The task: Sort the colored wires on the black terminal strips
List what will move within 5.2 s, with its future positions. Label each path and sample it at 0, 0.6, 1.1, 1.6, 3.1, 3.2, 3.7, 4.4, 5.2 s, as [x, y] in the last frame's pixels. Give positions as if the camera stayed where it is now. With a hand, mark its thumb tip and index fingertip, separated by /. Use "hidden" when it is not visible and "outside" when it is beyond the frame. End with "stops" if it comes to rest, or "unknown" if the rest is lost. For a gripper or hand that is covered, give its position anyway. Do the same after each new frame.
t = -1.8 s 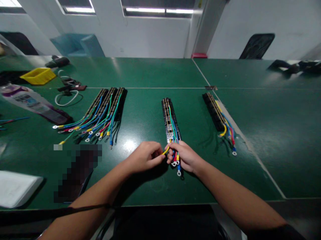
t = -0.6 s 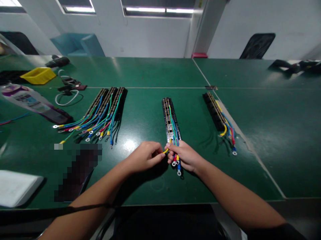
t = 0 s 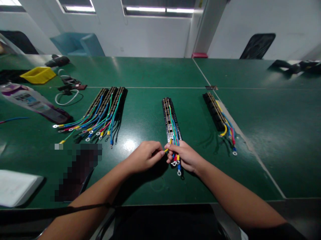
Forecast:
left hand: [164, 153]/[160, 157] [165, 154]/[159, 159] [165, 154]/[161, 163] [165, 155]/[161, 162] [166, 155]/[159, 161] [166, 154]/[159, 160] [165, 156]/[161, 157] stops

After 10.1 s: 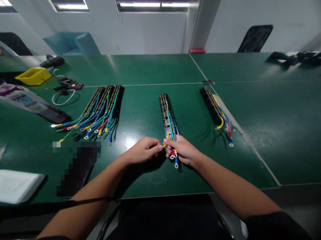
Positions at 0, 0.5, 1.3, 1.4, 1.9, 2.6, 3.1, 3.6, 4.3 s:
left hand: [164, 147]/[160, 154] [164, 149]/[159, 155] [164, 149]/[159, 155] [163, 149]/[159, 154] [164, 149]/[159, 154] [163, 149]/[158, 154] [163, 153]/[160, 151] [162, 149]/[160, 151] [162, 150]/[160, 149]

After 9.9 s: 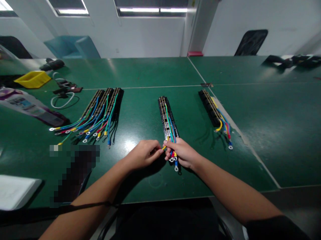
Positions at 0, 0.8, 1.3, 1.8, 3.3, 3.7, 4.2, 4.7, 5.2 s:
left hand: [162, 151]/[159, 153] [163, 151]/[157, 157] [162, 152]/[159, 156] [163, 152]/[159, 156] [162, 151]/[156, 155] [165, 150]/[157, 154] [166, 153]/[163, 158] [168, 151]/[164, 158] [167, 144]/[169, 151]
right hand: [163, 142]/[166, 145] [163, 142]/[166, 144] [163, 142]/[166, 145] [163, 142]/[166, 145] [162, 142]/[165, 144] [163, 142]/[166, 144] [164, 141]/[169, 144] [165, 139]/[168, 143] [166, 137]/[173, 147]

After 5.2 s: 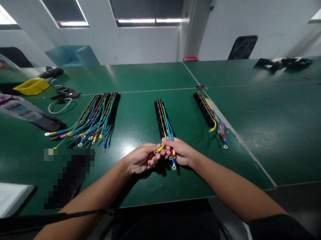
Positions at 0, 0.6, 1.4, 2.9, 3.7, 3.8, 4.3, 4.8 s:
left hand: [162, 145]/[163, 152] [162, 145]/[164, 152] [162, 149]/[157, 153] [159, 151]/[155, 154] stops

